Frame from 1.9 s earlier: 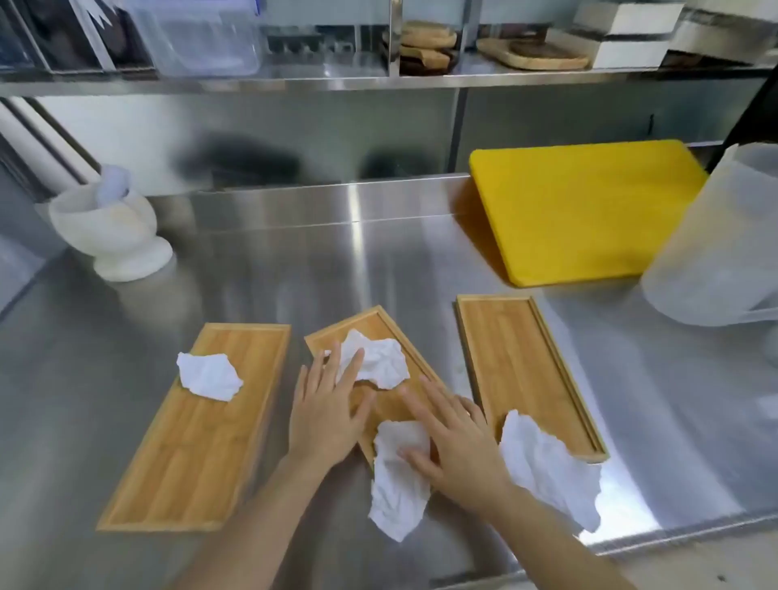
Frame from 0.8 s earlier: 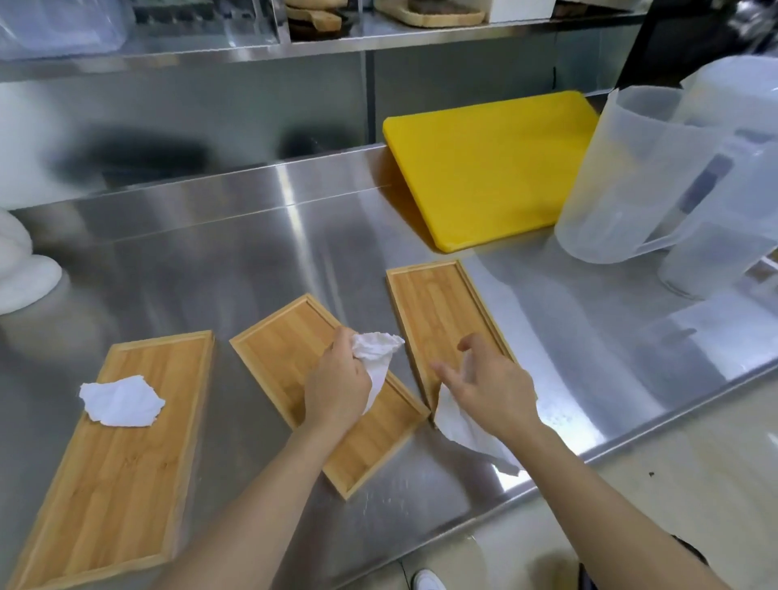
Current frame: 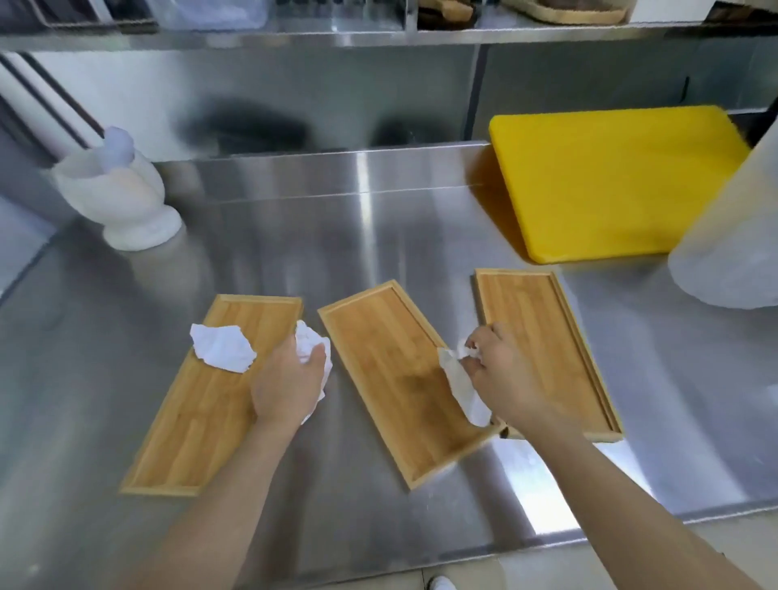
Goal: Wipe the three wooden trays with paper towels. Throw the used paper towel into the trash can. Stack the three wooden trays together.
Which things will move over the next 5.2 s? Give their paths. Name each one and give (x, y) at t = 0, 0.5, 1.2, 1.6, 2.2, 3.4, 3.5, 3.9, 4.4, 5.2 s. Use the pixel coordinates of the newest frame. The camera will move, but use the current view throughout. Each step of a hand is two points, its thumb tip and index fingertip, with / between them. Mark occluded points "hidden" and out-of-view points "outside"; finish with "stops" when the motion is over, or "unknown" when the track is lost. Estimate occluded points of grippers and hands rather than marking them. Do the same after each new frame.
white paper towel: (314, 356) (220, 372) (298, 380) (397, 396) (752, 563) outside outside outside hidden hidden
white paper towel: (464, 383) (333, 379) (371, 372) (490, 402) outside outside outside outside hidden hidden
left hand: (312, 340)/(307, 346) (224, 342)/(186, 318) (299, 348)/(304, 360) (398, 357)/(394, 380) (746, 499)/(744, 504) outside outside outside outside (516, 406)/(487, 362)
right hand: (467, 351)/(465, 346) (339, 342)/(336, 348) (382, 335)/(379, 332) (515, 370)/(507, 360) outside outside outside outside outside (592, 390)/(602, 370)

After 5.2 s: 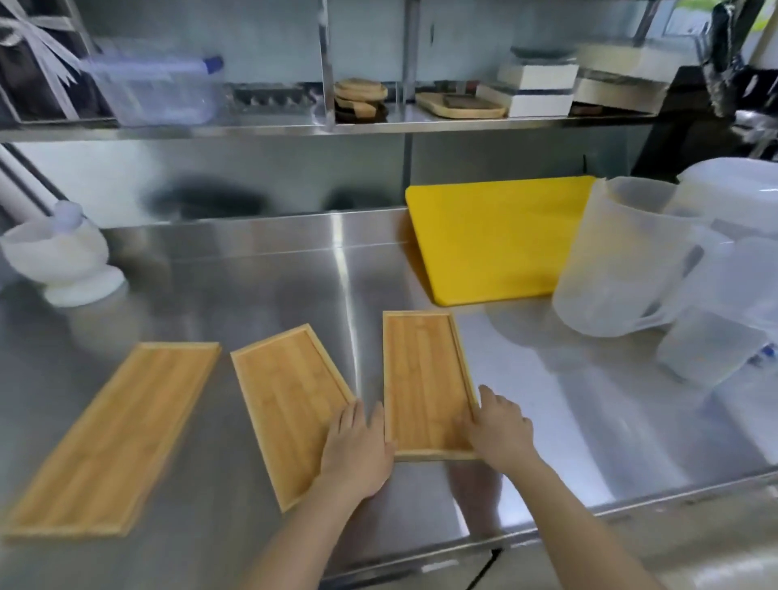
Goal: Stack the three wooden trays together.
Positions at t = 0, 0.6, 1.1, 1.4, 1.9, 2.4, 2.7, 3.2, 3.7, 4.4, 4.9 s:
rectangular wooden tray: (428, 380) (426, 376) (377, 356) (318, 381) (293, 404) (296, 396) (296, 392) (301, 394) (299, 383) (288, 378) (288, 378)
rectangular wooden tray: (298, 408) (298, 408) (298, 408) (298, 408) (298, 408) (298, 408) (326, 484) (323, 489) (303, 466) (194, 392) (194, 392)
rectangular wooden tray: (128, 428) (128, 428) (128, 428) (128, 428) (128, 428) (128, 428) (128, 428) (128, 428) (128, 428) (134, 432) (117, 451)
left hand: (396, 430)/(377, 392) (411, 401)/(387, 390) (338, 382)/(343, 391) (282, 427)/(288, 444) (263, 458)/(260, 465) (277, 446)/(260, 407) (269, 434)/(266, 407) (255, 344)/(266, 346) (265, 328)/(272, 328) (116, 406)/(94, 400) (54, 456)/(60, 461)
right hand: (462, 412)/(479, 395) (464, 397)/(475, 399) (427, 372)/(430, 391) (370, 389)/(380, 407) (346, 403)/(361, 406) (353, 408)/(364, 424) (344, 402)/(355, 420) (314, 340)/(321, 352) (309, 324)/(317, 322) (146, 404)/(160, 386) (130, 413)/(165, 412)

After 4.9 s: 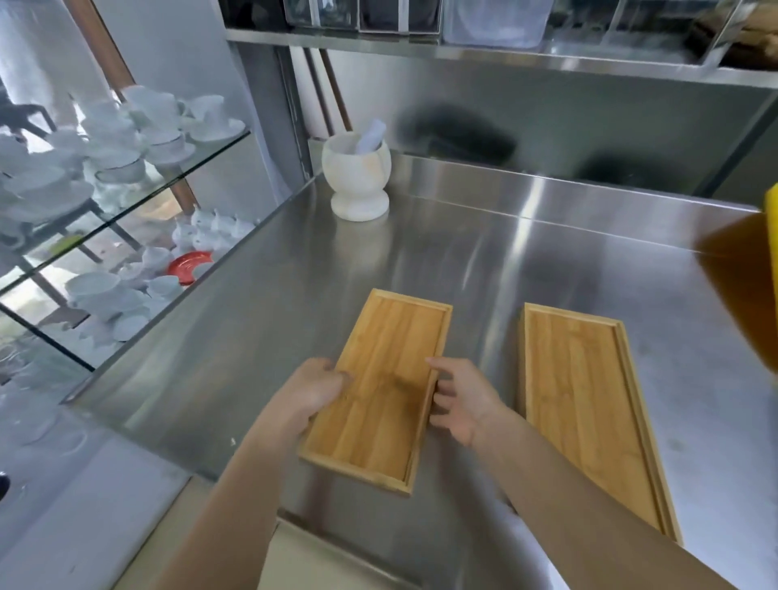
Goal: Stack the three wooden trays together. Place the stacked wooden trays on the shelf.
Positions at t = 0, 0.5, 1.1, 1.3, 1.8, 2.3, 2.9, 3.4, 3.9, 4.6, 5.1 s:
rectangular wooden tray: (587, 408) (587, 408) (587, 408) (587, 408) (587, 408) (587, 408) (589, 518) (591, 518) (593, 522) stops
rectangular wooden tray: (523, 395) (523, 395) (523, 395) (523, 395) (523, 395) (523, 395) (607, 538) (610, 545) stops
rectangular wooden tray: (383, 383) (390, 399) (418, 383) (472, 362) (596, 392) (590, 399) (588, 394) (593, 400) (590, 401) (594, 403) (593, 407)
left hand: (351, 372)/(352, 377) (348, 405)/(357, 411) (372, 395)/(380, 387) (424, 370)/(431, 367) (536, 379)/(526, 409) (557, 389)/(552, 391) (543, 516)/(539, 478) (541, 511)/(548, 488) (534, 513)/(535, 485) (539, 516)/(538, 474) (548, 404)/(531, 426)
right hand: (420, 365)/(431, 368) (421, 373)/(431, 374) (475, 385)/(459, 392) (537, 355)/(535, 382) (666, 385)/(692, 425) (657, 408)/(652, 403) (659, 545)/(650, 505) (675, 543)/(661, 514) (669, 551)/(659, 515) (668, 558)/(662, 512) (679, 475)/(637, 488)

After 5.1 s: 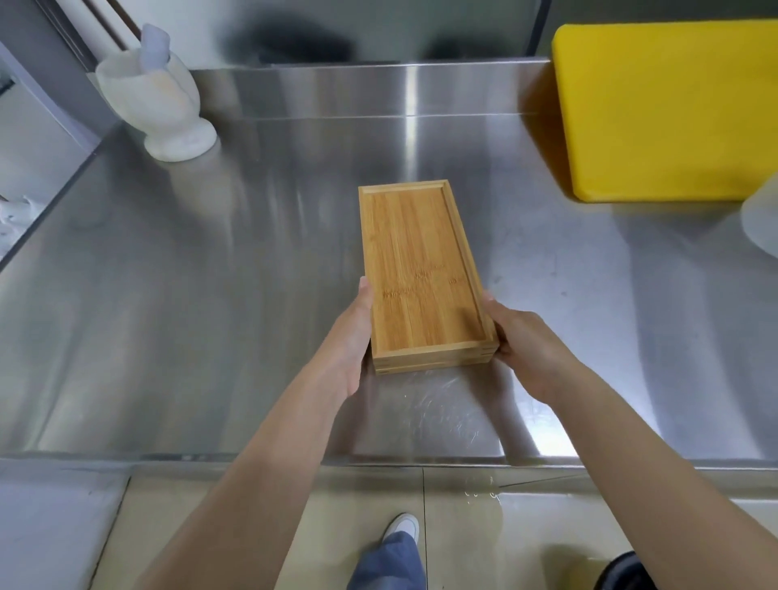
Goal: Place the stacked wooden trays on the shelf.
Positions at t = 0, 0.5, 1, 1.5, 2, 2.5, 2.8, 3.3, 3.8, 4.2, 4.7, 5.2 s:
rectangular wooden tray: (434, 361) (439, 356) (444, 360) (441, 357) (437, 364) (437, 363) (437, 366) (437, 362) (428, 282) (404, 3) outside outside
rectangular wooden tray: (434, 367) (438, 366) (447, 369) (436, 366) (437, 372) (437, 371) (437, 372) (437, 369) (428, 288) (404, 15) outside outside
rectangular wooden tray: (421, 266) (428, 264) (431, 267) (427, 263) (423, 269) (423, 268) (423, 269) (423, 265) (417, 183) outside outside outside
left hand: (368, 271)/(381, 302) (387, 299)/(383, 313) (393, 316)/(393, 324) (395, 334)/(391, 316) (412, 375)/(380, 320) (409, 374)/(381, 325) (407, 376)/(384, 327) (386, 283)/(373, 302) (374, 218)/(373, 229) outside outside outside
right hand: (478, 293)/(461, 318) (487, 303)/(474, 323) (493, 314)/(478, 322) (477, 362)/(471, 314) (476, 366)/(469, 329) (475, 370)/(467, 337) (471, 371)/(466, 337) (477, 293)/(460, 324) (474, 211)/(462, 234) outside outside outside

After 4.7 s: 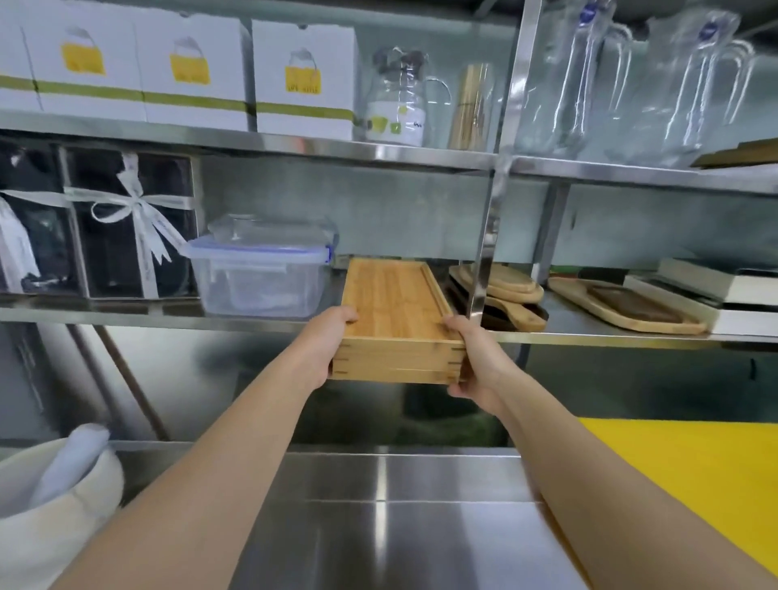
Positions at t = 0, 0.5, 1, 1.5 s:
rectangular wooden tray: (397, 362) (390, 347) (390, 342) (390, 312)
rectangular wooden tray: (397, 376) (390, 359) (389, 353) (389, 322)
rectangular wooden tray: (394, 299) (390, 303) (389, 299) (389, 283)
left hand: (363, 312)/(351, 320) (352, 299)/(365, 311) (353, 351)/(350, 336) (352, 320)/(347, 316)
right hand: (440, 318)/(436, 335) (433, 308)/(422, 325) (424, 355)/(420, 338) (420, 323)/(418, 327)

